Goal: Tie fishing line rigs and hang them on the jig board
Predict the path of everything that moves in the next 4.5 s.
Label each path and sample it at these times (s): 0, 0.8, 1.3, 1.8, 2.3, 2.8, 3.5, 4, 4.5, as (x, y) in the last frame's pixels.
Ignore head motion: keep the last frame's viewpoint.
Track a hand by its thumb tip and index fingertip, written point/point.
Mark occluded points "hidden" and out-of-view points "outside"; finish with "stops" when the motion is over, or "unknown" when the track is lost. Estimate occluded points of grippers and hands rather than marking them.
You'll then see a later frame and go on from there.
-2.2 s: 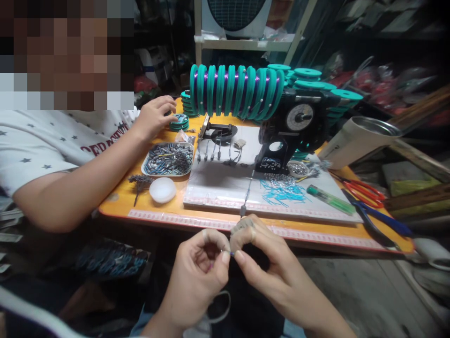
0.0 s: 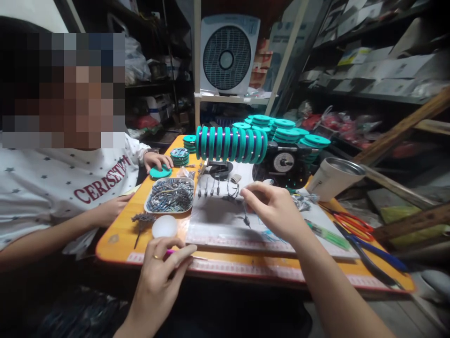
fishing line rig with sinker: hidden (240, 259) (253, 259) (232, 246) (236, 243) (239, 240) (244, 249) (236, 246) (240, 241)
small blue tube: hidden hidden hidden hidden hidden (299, 230) (260, 291) hidden hidden
left hand: (183, 256)/(194, 247) (247, 311)/(259, 333) outside (262, 312)/(267, 317) (251, 287)/(253, 289) (251, 276)/(241, 271) (252, 288)/(249, 293) (260, 301)/(260, 306) (261, 303)/(254, 301)
right hand: (241, 190)/(241, 200) (242, 255)/(227, 233) unknown

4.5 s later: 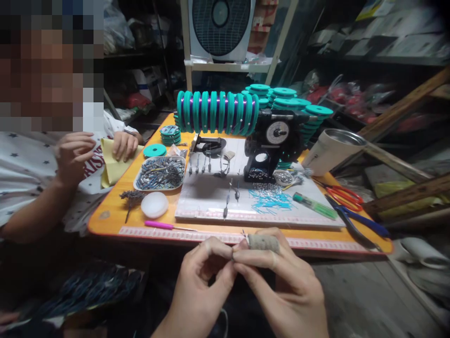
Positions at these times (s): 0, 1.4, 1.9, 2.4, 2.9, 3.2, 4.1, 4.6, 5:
pink-handled needle tool: (165, 226) (165, 226) (165, 226) (165, 226) (165, 226) (165, 226) (167, 227) (159, 235) (174, 249)
fishing line rig with sinker: (225, 212) (221, 211) (219, 212) (218, 212) (217, 211) (214, 211) (214, 201) hidden hidden
small blue tube: hidden (242, 261) (240, 261) (239, 261) hidden hidden (251, 246) hidden hidden
left hand: (241, 264)/(236, 263) (232, 263)/(239, 263) (233, 263)/(238, 263) (230, 263)/(236, 263) (228, 260)/(237, 262) (224, 260)/(233, 261) (178, 241)/(180, 226) (171, 248)/(182, 249) (200, 274)/(204, 274)
right hand: (239, 262)/(236, 264) (242, 254)/(236, 260) (240, 253)/(235, 258) (240, 253)/(234, 259) (238, 256)/(233, 259) (236, 258)/(233, 258) (236, 248)/(241, 245) unknown

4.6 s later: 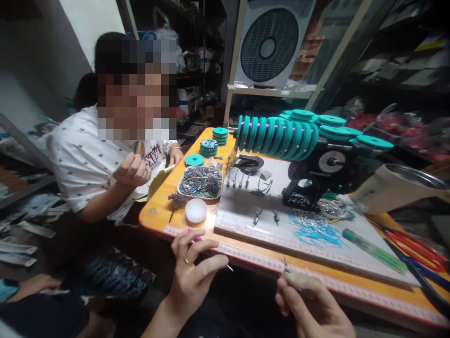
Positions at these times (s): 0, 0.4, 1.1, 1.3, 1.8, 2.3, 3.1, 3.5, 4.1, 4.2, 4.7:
pink-handled needle tool: (199, 240) (215, 258) (262, 309) (263, 310) hidden hidden (199, 228) stops
fishing line rig with sinker: hidden hidden (266, 223) (267, 223) (265, 222) (264, 222) (260, 221) (264, 224) (268, 227) (269, 228) (275, 235)
left hand: (212, 256)/(225, 261) (246, 292)/(252, 294) (278, 314)/(290, 318) (280, 316)/(292, 319) (274, 314)/(285, 321) (182, 251)/(193, 242) (204, 256)/(213, 244) (235, 279)/(239, 281) (294, 291)/(300, 298) (296, 294)/(299, 302) (292, 295)/(304, 300)

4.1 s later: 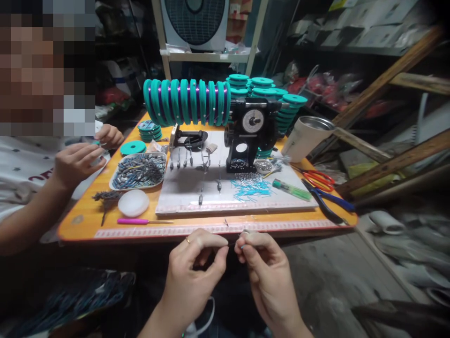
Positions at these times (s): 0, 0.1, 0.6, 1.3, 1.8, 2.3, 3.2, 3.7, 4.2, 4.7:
left hand: (223, 248)/(226, 251) (224, 250)/(225, 255) (221, 252)/(227, 253) (218, 252)/(224, 255) (217, 256)/(225, 247) (207, 251)/(214, 252) (211, 241)/(221, 241) (206, 236)/(211, 237) (202, 227)/(206, 228) (207, 219)/(209, 220)
right hand: (239, 246)/(242, 243) (237, 245)/(240, 243) (233, 247)/(234, 233) (227, 249)/(230, 235) (227, 247)/(232, 232) (222, 246)/(230, 226) (225, 237)/(234, 208) (272, 195)/(276, 174) (257, 164)/(263, 163) (256, 164)/(261, 162)

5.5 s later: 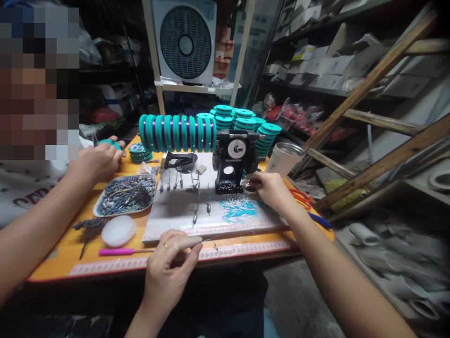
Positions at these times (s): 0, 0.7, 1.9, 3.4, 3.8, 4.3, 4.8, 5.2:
fishing line rig with sinker: (195, 218) (195, 218) (194, 217) (196, 194) (197, 194) (191, 201) (187, 203) (190, 205)
left hand: (197, 245)/(200, 245) (197, 253)/(200, 251) (197, 256)/(202, 254) (194, 243)/(199, 242) (187, 240)/(195, 236) (179, 237)/(188, 232) (176, 236)/(184, 232) (183, 238)/(191, 235)
right hand: (248, 180)/(249, 179) (225, 242)/(235, 227) (215, 252)/(227, 229) (183, 99)/(194, 109) (223, 233)/(213, 222) (218, 230)/(209, 220) (203, 245)/(196, 224) (212, 245)/(206, 226)

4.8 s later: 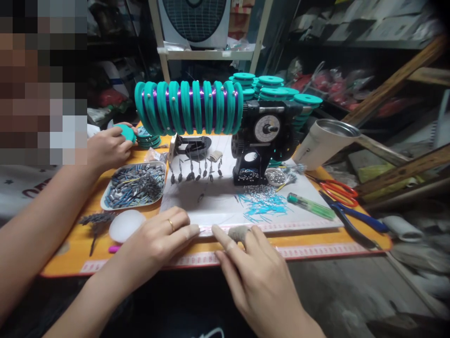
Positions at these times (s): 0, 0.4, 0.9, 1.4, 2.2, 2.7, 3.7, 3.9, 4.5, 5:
fishing line rig with sinker: (201, 198) (204, 200) (207, 200) (212, 197) (195, 204) (196, 204) (197, 204) (196, 203) (220, 210) (224, 213)
left hand: (190, 237)/(200, 232) (198, 239)/(207, 236) (205, 235)/(214, 233) (213, 234)/(219, 233) (191, 231)/(196, 229) (192, 231)/(199, 230) (191, 234)/(200, 230) (190, 233)/(200, 229) (204, 245)/(214, 248) (216, 264)/(221, 252)
right hand: (223, 252)/(214, 226) (234, 252)/(226, 227) (256, 249)/(248, 226) (260, 249)/(254, 225) (260, 250)/(253, 226) (260, 252)/(253, 227) (260, 250)/(254, 225) (260, 252)/(254, 227) (245, 275)/(235, 245) (236, 270)/(227, 265)

